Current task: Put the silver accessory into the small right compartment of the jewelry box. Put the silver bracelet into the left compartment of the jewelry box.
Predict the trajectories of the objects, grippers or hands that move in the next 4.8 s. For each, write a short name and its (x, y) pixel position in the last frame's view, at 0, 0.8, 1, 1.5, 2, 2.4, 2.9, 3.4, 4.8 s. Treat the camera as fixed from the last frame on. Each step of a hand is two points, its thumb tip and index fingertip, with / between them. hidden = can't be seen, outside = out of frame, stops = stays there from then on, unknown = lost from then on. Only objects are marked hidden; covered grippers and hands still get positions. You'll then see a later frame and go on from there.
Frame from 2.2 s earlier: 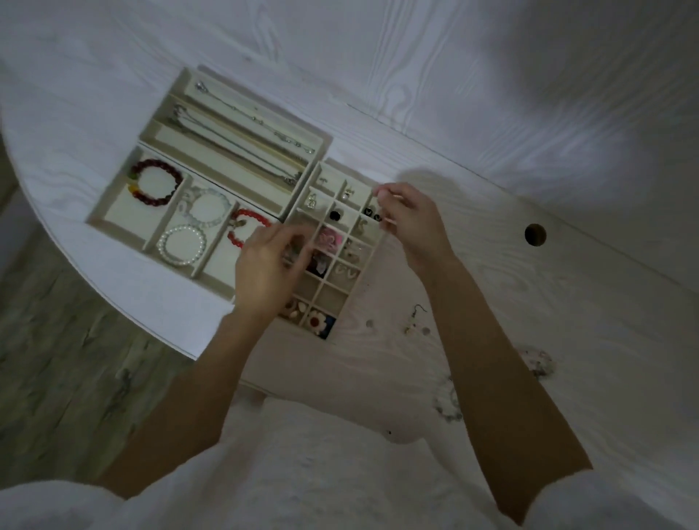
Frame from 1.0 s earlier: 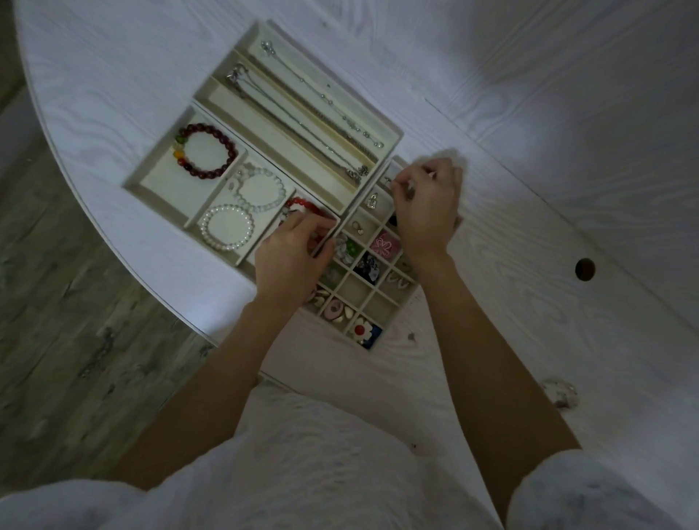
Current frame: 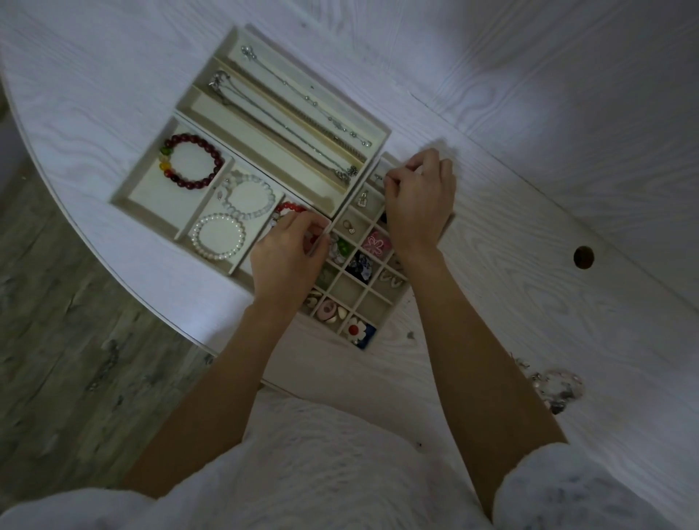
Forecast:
pale pink bead bracelet: (561, 386) (561, 386) (561, 386) (561, 386) (588, 391) (577, 407) (342, 333) (259, 267) (270, 267)
small silver pearl earring: (388, 177) (391, 177) (403, 195) stops
left hand: (326, 234)/(323, 224) (327, 233)/(324, 223) (349, 244)/(345, 228) (550, 373)/(544, 351) (567, 387)/(566, 370) (586, 406)/(584, 412) (319, 337)/(314, 333) (234, 268)/(238, 264) (245, 289)/(248, 276)
right hand: (395, 178)/(394, 184) (401, 177)/(398, 182) (432, 241)/(428, 226) (579, 393)/(590, 393) (621, 397)/(618, 391) (599, 404)/(590, 401) (365, 332)/(353, 329) (276, 251)/(267, 251) (296, 246)/(287, 237)

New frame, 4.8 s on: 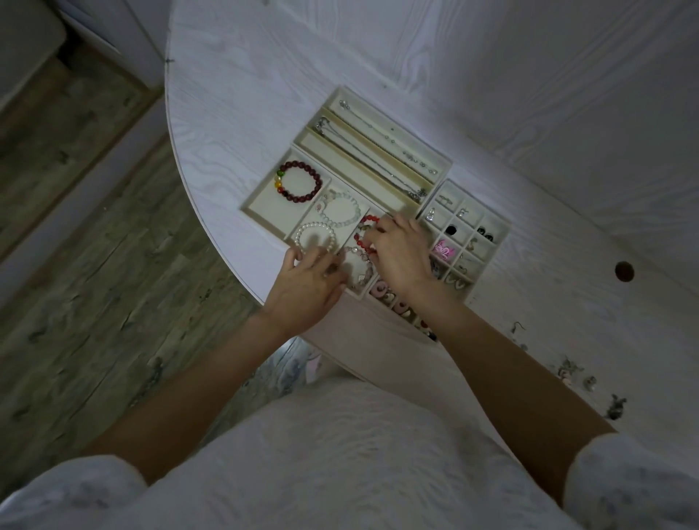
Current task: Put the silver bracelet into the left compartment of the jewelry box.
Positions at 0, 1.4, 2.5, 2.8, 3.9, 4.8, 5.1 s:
silver charm bracelet: (547, 413) (547, 413) (545, 386) (452, 319) (274, 202) (270, 210) (270, 210)
left hand: (340, 279)/(338, 272) (542, 378)/(539, 372) (552, 389)/(556, 374) (429, 324)/(430, 323) (245, 211)/(254, 205) (289, 226)/(301, 218) (447, 315)/(459, 300)
right hand: (378, 249)/(370, 242) (611, 431)/(609, 425) (548, 389)/(554, 372) (479, 316)/(481, 310) (283, 231)/(277, 214) (342, 258)/(334, 247) (503, 364)/(494, 349)

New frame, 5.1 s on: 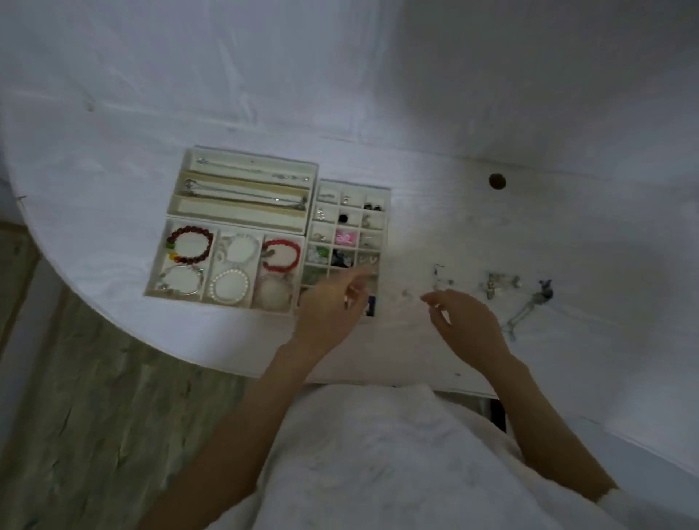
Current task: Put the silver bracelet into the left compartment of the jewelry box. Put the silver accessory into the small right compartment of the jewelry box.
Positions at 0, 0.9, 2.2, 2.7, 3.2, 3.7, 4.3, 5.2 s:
silver hook earring: (437, 275) (447, 277) (438, 293) (397, 238) (378, 237) (369, 241) stops
left hand: (364, 288)/(368, 272) (439, 281)/(437, 280) (432, 301)/(431, 299) (368, 240)/(358, 234) (367, 235)/(370, 225) (353, 246)/(356, 236) (363, 251)/(365, 247) (357, 253)/(364, 247)
right hand: (433, 304)/(423, 296) (460, 279)/(454, 275) (453, 291)/(453, 290) (402, 236)/(401, 234) (388, 241)/(386, 237) (390, 246)/(384, 244) (379, 240)/(381, 230) (379, 232)/(382, 230)

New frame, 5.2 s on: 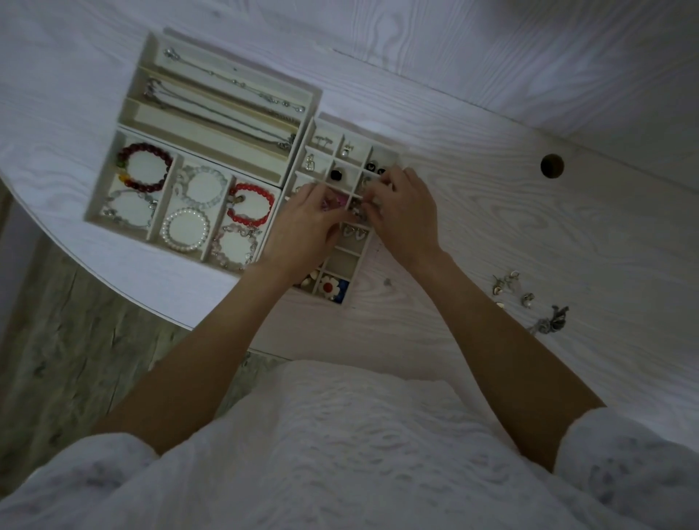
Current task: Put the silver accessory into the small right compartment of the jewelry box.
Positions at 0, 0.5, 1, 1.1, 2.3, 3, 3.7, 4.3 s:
small silver stud earring: hidden hidden hidden hidden (440, 274) (423, 256) (365, 171) (349, 158)
left hand: (335, 224)/(347, 218) (338, 222)/(347, 217) (343, 216)/(352, 210) (343, 214)/(349, 209) (358, 263)/(361, 237) (357, 264)/(362, 236) (290, 217)/(286, 201) (276, 211)/(271, 188)
right hand: (371, 203)/(375, 201) (375, 205)/(373, 205) (379, 224)/(378, 226) (380, 225)/(376, 225) (448, 278)/(448, 276) (425, 257)/(423, 254) (370, 172)/(365, 171) (356, 159)/(348, 151)

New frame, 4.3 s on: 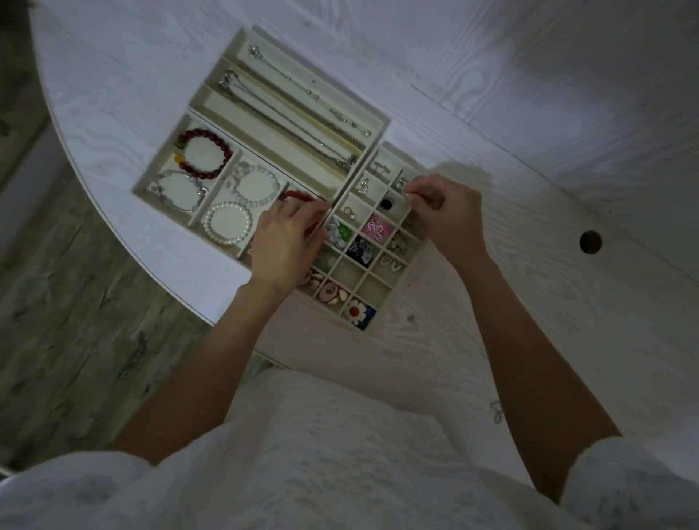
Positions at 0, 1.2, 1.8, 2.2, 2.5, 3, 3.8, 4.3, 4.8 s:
small silver stud earring: (405, 192) (401, 192) (402, 228) (415, 265) (396, 277) (350, 267) (346, 267) stops
small silver stud earring: (411, 318) (411, 318) (411, 318) (411, 318) hidden hidden hidden (406, 319) (405, 301)
left hand: (321, 226)/(322, 203) (331, 217)/(329, 205) (333, 217)/(329, 203) (302, 262)/(299, 246) (300, 263)/(298, 248) (299, 261)/(299, 249) (301, 266)/(299, 247) (292, 273)/(296, 247) (294, 272)/(298, 246)
right hand: (413, 195)/(406, 186) (407, 192)/(405, 191) (410, 228)/(412, 227) (421, 272)/(419, 269) (400, 283)/(399, 281) (360, 267)/(358, 270) (354, 273)/(355, 270) (407, 322)/(411, 321) (406, 309)/(403, 298)

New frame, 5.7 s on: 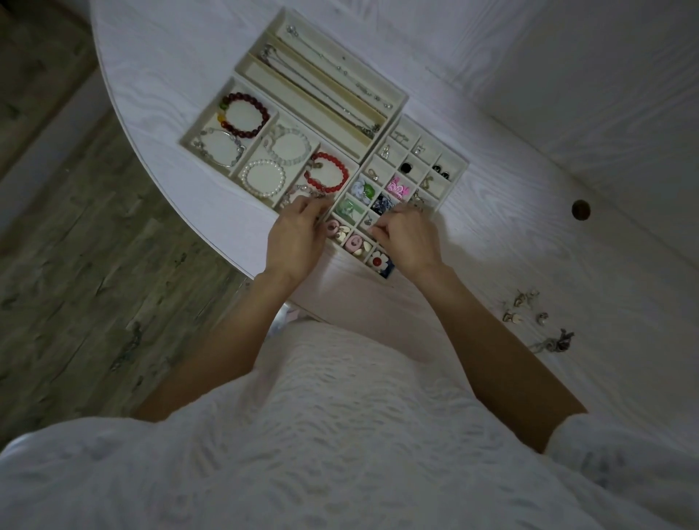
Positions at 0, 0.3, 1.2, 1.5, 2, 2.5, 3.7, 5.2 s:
right hand: (372, 223)/(378, 232) (389, 231)/(381, 231) (388, 223)/(381, 228) (377, 212)/(379, 216) (379, 229)/(373, 218) (382, 221)/(377, 216) (372, 219)/(370, 216) (380, 223)/(375, 230)

